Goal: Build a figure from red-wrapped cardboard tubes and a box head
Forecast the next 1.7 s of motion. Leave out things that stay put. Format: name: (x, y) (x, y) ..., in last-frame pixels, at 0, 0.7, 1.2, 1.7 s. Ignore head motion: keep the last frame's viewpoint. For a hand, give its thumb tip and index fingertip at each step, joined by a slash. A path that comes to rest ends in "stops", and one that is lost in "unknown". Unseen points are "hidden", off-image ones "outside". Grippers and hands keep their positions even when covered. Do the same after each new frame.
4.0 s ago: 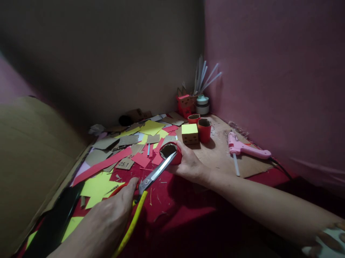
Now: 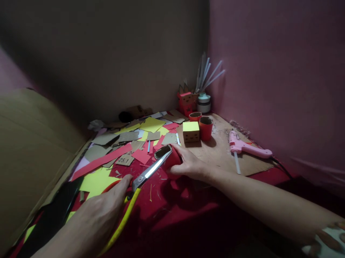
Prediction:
left hand: (115, 201)/(131, 178) (123, 200)/(133, 175) (119, 203)/(132, 179) unknown
right hand: (169, 172)/(166, 157) (165, 180)/(162, 162) (163, 178)/(164, 159) (163, 177)/(163, 158)

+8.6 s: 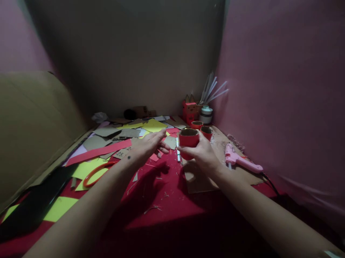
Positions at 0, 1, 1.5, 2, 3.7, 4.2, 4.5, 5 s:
red-wrapped cardboard tube: (189, 143) (195, 149) stops
red-wrapped cardboard tube: (197, 125) (197, 125) (197, 125) (197, 125) hidden (212, 158) (210, 156) (209, 156)
left hand: (167, 129)/(169, 137) (174, 145)/(175, 148) (173, 150)/(171, 150) (175, 153)/(175, 152) (176, 155)/(176, 145) (177, 155)/(176, 146) (178, 157)/(177, 146) (180, 158)/(179, 146)
right hand: (179, 148)/(184, 136) (189, 157)/(194, 142) (203, 157)/(208, 139) (210, 144)/(210, 148) unknown

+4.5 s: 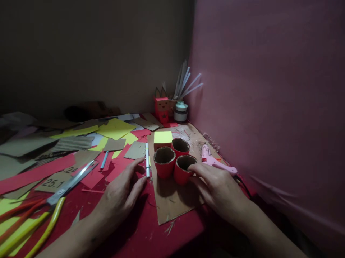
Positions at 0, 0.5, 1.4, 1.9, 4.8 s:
left hand: (145, 176)/(144, 160) (147, 178)/(146, 160) (150, 181)/(152, 162) (151, 183)/(153, 159) (146, 167)/(149, 159)
right hand: (194, 175)/(186, 174) (198, 178)/(197, 162) (190, 180)/(189, 149) (185, 181)/(195, 143) unknown

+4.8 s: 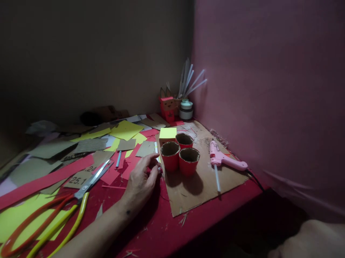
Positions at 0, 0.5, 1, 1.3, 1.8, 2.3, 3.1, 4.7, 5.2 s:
left hand: (158, 164)/(159, 156) (158, 164)/(160, 156) (158, 161)/(157, 154) (144, 173)/(147, 169) (150, 191)/(154, 197) (155, 196)/(153, 200) (150, 207)/(146, 216) unknown

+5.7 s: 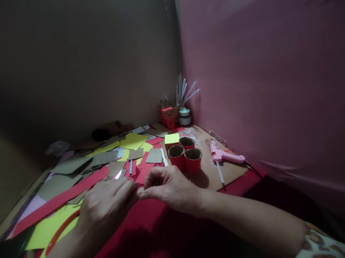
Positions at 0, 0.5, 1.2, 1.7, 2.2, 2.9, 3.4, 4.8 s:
left hand: (137, 191)/(133, 200) (139, 203)/(137, 218) (141, 201)/(142, 218) (145, 194)/(139, 213) (148, 196)/(139, 210) (146, 197)/(142, 208) (131, 191)/(142, 185) (137, 192)/(143, 189)
right hand: (133, 197)/(146, 194) (140, 218)/(149, 208) (143, 212)/(155, 205) (146, 205)/(157, 198) (149, 196)/(153, 197) (147, 201)/(148, 203) (150, 213)/(142, 212) (190, 166)/(194, 141)

